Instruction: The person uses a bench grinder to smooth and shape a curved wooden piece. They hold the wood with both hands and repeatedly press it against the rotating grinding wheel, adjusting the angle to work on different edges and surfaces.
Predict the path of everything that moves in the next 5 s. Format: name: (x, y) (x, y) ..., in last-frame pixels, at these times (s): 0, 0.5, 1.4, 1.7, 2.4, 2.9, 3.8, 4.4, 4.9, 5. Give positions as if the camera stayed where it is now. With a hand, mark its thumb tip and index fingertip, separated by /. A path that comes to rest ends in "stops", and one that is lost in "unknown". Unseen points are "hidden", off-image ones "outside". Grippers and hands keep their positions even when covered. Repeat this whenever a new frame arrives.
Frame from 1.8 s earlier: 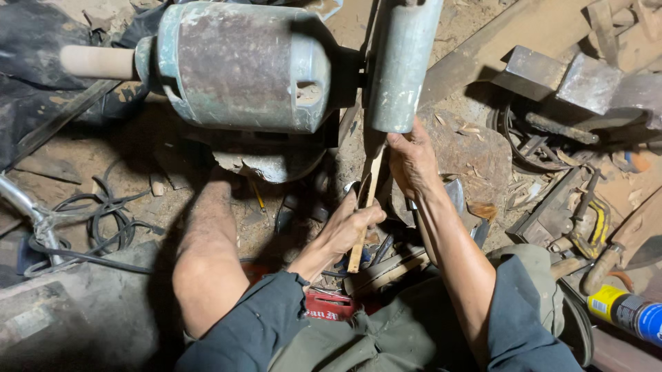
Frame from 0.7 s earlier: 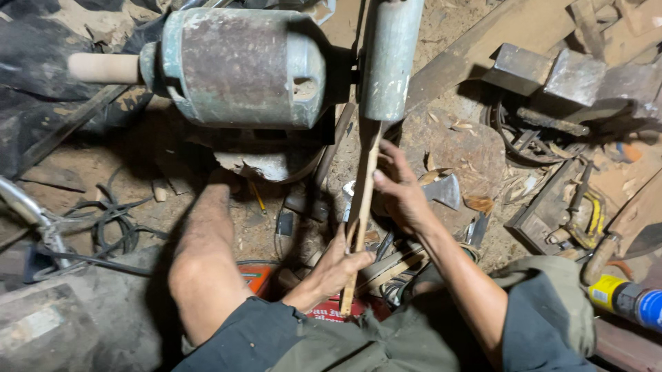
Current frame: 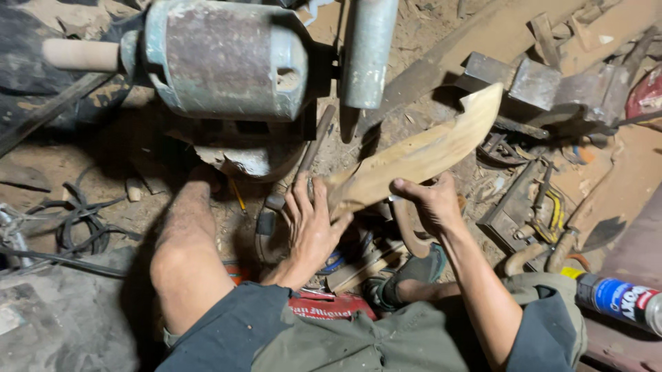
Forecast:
curved wooden piece: (412, 160) (394, 217) (397, 131) (408, 96) (432, 58) (415, 216) (355, 193) stops
left hand: (345, 214)/(318, 177) (359, 192)/(355, 180) (369, 202)/(372, 184) (360, 187)/(364, 179) (370, 164)/(371, 159) (366, 177)/(367, 175) (365, 224)/(329, 184) (360, 226)/(329, 186) (362, 221)/(333, 177) (360, 221)/(332, 178)
right hand: (399, 182)/(402, 169) (396, 224)/(389, 211) (410, 134)/(407, 123) (407, 115)/(417, 90) (402, 102)/(433, 66) (420, 173)/(417, 166) (377, 142)/(374, 116) stops

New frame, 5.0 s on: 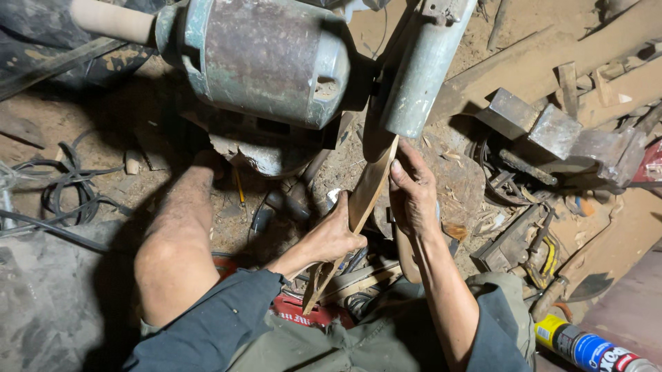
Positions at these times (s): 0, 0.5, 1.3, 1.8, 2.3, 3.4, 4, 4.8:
curved wooden piece: (359, 210) (358, 214) (353, 207) (353, 209) (356, 207) (353, 210) (352, 222) (357, 209)
left hand: (360, 243)/(338, 193) (361, 251)/(338, 196) (352, 239)/(334, 181) (346, 241)/(331, 189) (345, 246)/(334, 196) (349, 239)/(332, 186) (346, 251)/(331, 199) (353, 239)/(334, 186)
right hand: (395, 166)/(394, 138) (390, 175)/(392, 149) (385, 177)/(391, 144) (382, 182)/(389, 147) (380, 185)/(389, 149) (381, 177)/(386, 144) (381, 191)/(388, 159) (388, 167)/(388, 130)

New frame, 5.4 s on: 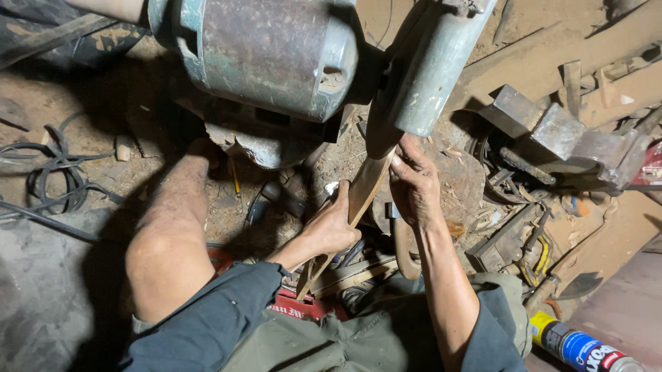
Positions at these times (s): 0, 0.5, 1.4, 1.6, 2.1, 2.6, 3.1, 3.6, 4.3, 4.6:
left hand: (351, 235)/(336, 178) (348, 243)/(331, 186) (348, 243)/(335, 188) (351, 242)/(336, 183) (367, 236)/(334, 180) (360, 236)/(333, 183) (362, 225)/(335, 173) (361, 229)/(334, 180) stops
right hand: (392, 160)/(393, 130) (384, 176)/(387, 143) (387, 169)/(389, 136) (387, 175)/(392, 144) (403, 193)/(403, 154) (392, 168)/(389, 139) (396, 150)/(390, 131) (390, 155)/(387, 134) stops

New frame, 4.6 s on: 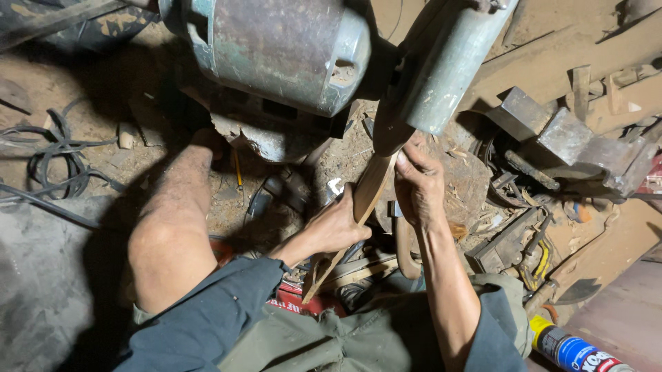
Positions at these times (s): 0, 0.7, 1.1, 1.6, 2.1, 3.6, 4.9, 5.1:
curved wooden piece: (362, 209) (373, 221) (366, 207) (365, 201) (364, 202) (356, 208) (362, 197) (360, 198)
left hand: (365, 234)/(339, 182) (335, 214)/(364, 188) (360, 236)/(345, 193) (363, 228)/(341, 173) (361, 228)/(342, 172) (355, 233)/(334, 179) (363, 220)/(339, 174) (369, 218)/(342, 166)
right hand: (398, 158)/(396, 134) (416, 258)/(419, 229) (399, 177)/(402, 152) (401, 153)/(400, 135) (402, 150)/(399, 136) (392, 146)/(387, 144) (397, 155)/(398, 130) (394, 151)/(394, 130)

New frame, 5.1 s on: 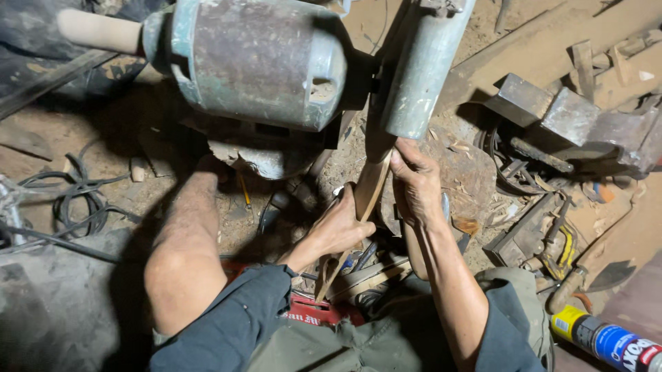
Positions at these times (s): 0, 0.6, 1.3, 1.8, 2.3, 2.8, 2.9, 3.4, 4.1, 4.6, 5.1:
left hand: (374, 225)/(343, 176) (367, 234)/(339, 188) (367, 229)/(340, 185) (365, 240)/(338, 192) (365, 234)/(357, 203) (365, 244)/(346, 189) (362, 243)/(344, 193) (364, 232)/(336, 181) (357, 238)/(334, 189) (364, 231)/(338, 180) (357, 242)/(333, 193)
right hand: (391, 158)/(390, 137) (388, 165)/(386, 141) (390, 156)/(388, 137) (385, 169)/(385, 147) (437, 199)/(435, 182) (413, 190)/(412, 170) (407, 178)/(405, 153) (392, 162)/(388, 141) (389, 164)/(386, 146) (391, 157)/(387, 137) (387, 170)/(383, 153)

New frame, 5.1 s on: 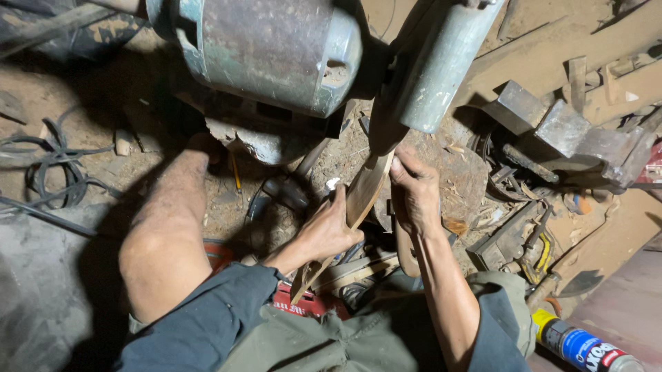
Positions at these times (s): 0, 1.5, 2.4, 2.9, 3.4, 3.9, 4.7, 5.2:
curved wooden piece: (356, 209) (382, 236) (384, 227) (359, 198) (355, 202) (353, 206) (353, 204) (348, 209)
left hand: (354, 238)/(332, 187) (350, 229)/(402, 222) (383, 262)/(384, 198) (355, 227)/(336, 177) (357, 226)/(332, 177) (359, 227)/(333, 178) (358, 225)/(335, 172) (348, 243)/(329, 194)
right hand: (391, 166)/(388, 148) (397, 193)/(369, 199) (376, 216)/(369, 211) (403, 172)/(409, 140) (389, 150)/(393, 126) (387, 153)/(386, 131) (388, 157)/(389, 133) (384, 168)/(392, 141)

